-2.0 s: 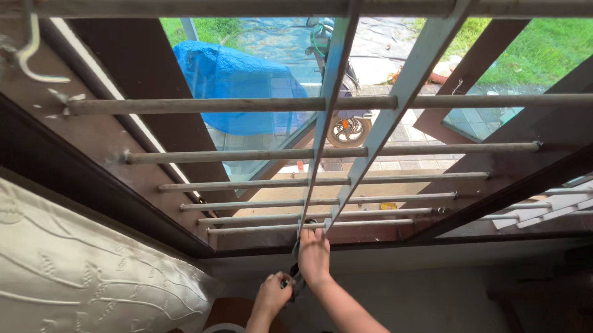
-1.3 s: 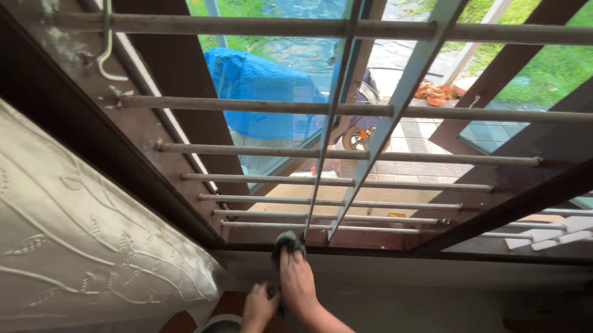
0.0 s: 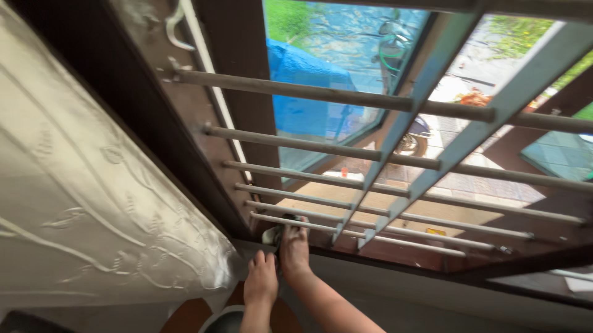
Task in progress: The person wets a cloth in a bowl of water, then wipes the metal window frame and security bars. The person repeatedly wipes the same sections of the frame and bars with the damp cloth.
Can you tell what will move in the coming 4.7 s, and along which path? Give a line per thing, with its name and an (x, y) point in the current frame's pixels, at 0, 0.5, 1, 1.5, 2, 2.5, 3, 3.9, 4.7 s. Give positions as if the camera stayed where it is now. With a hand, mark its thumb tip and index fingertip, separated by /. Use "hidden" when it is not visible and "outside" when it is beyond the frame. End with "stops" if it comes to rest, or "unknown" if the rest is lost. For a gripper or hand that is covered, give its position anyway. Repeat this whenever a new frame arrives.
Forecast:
dark checkered cloth: (281, 236) (316, 250) outside outside outside outside outside outside outside
left hand: (270, 268)/(271, 261) (305, 287)/(301, 282) outside outside outside outside outside outside outside
right hand: (290, 243)/(291, 221) (316, 261)/(317, 238) outside/(277, 327) outside outside outside outside outside outside

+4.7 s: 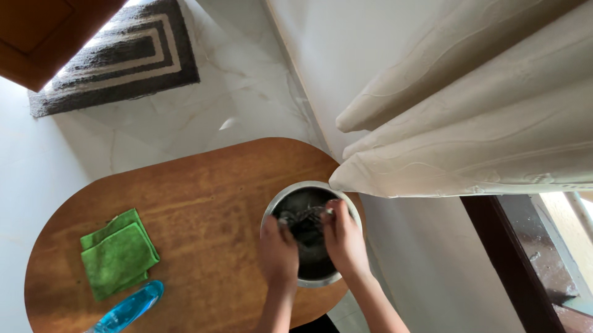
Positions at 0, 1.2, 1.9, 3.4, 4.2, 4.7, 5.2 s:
dark checkered cloth: (306, 227) (302, 237) (295, 220) (311, 253) (320, 248) (320, 234) (323, 227)
left hand: (283, 223)/(279, 225) (292, 212)/(304, 224) (289, 228)/(276, 223) (318, 236)/(329, 249) (330, 236)/(332, 246) (331, 254)/(319, 256) (325, 240)/(314, 237)
right hand: (326, 218)/(330, 211) (324, 246)/(320, 243) (300, 235)/(301, 225) (326, 217)/(306, 206) (339, 206)/(328, 211) (309, 206)/(311, 219) (322, 203)/(320, 215)

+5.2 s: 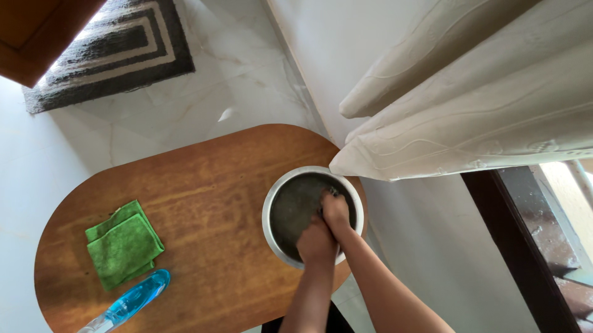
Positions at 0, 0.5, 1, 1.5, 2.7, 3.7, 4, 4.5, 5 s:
dark checkered cloth: (326, 215) (328, 214) (320, 235) (324, 228) (296, 248) (515, 259) hidden outside outside
round steel bowl: (312, 217) (312, 217) (312, 217) (314, 214) (278, 225) (314, 265) (314, 265) hidden hidden
left hand: (330, 228)/(318, 225) (315, 234)/(313, 230) (304, 243)/(307, 245) (309, 241)/(309, 217) (298, 263)/(284, 237) (567, 123)/(501, 135) unknown
right hand: (325, 191)/(323, 203) (336, 169)/(331, 190) (329, 195)/(321, 207) (341, 191)/(365, 191) (316, 201)/(330, 198) (568, 211)/(536, 208) outside/(549, 314) outside unknown

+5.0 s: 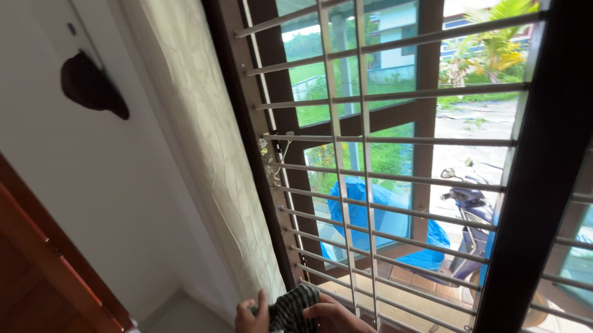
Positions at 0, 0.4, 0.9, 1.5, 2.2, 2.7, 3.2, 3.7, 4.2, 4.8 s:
dark checkered cloth: (295, 310) (303, 305) (317, 310) (323, 300) (328, 247) (310, 165) (292, 41) outside outside outside
left hand: (267, 290)/(254, 302) (278, 291)/(293, 300) (278, 291)/(282, 303) (275, 257)/(267, 272) (320, 244)/(323, 220) (322, 148)/(315, 160) (252, 44)/(247, 44) (201, 0)/outside outside outside
right hand: (321, 325)/(307, 309) (308, 296)/(298, 289) (334, 282)/(334, 277) (370, 261)/(379, 261) (338, 240)/(337, 239) (288, 157)/(295, 144) (270, 66)/(274, 36) outside outside outside

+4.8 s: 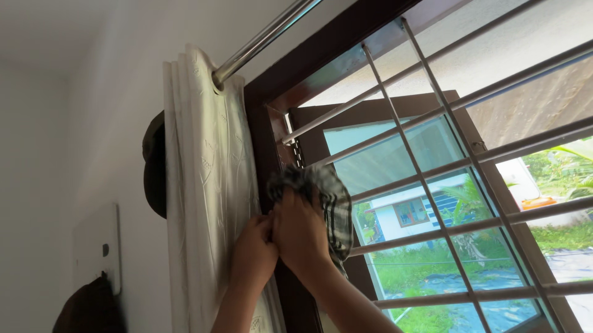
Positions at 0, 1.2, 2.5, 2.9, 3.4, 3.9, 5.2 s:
dark checkered cloth: (317, 208) (312, 201) (318, 235) (318, 233) (325, 267) (327, 267) (338, 280)
left hand: (268, 239)/(277, 222) (276, 245)/(274, 216) (273, 248)/(278, 215) (268, 260)/(282, 219) (271, 271)/(281, 236) (274, 261)/(279, 229) (289, 258)/(287, 231)
right hand: (278, 206)/(287, 193) (274, 194)/(287, 173) (288, 218)/(299, 214) (284, 214)/(301, 202) (303, 297)/(303, 283) (285, 265)/(307, 253) (308, 284)/(313, 266)

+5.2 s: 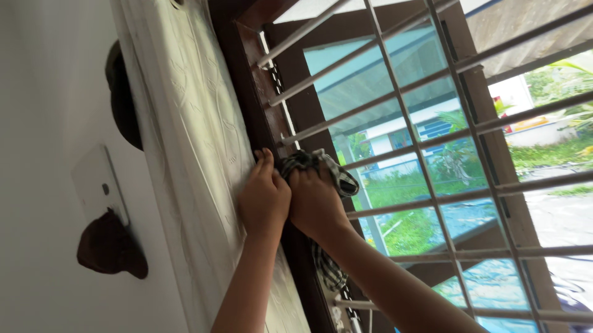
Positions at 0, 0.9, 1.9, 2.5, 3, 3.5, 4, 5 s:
dark checkered cloth: (320, 190) (327, 211) (333, 219) (342, 269) (344, 253) (350, 251) (348, 261) (360, 280)
left hand: (272, 174)/(268, 150) (290, 182)/(276, 167) (294, 184)/(280, 165) (289, 183)/(276, 161) (291, 184)/(278, 161) (290, 184)/(277, 163) (287, 183)/(275, 162) (301, 206)/(283, 185)
right hand: (293, 195)/(296, 179) (269, 223)/(307, 197) (282, 229)/(313, 197) (303, 287)/(316, 260) (303, 253)/(318, 243) (308, 266)/(326, 245) (330, 281)/(327, 258) (312, 282)/(333, 271)

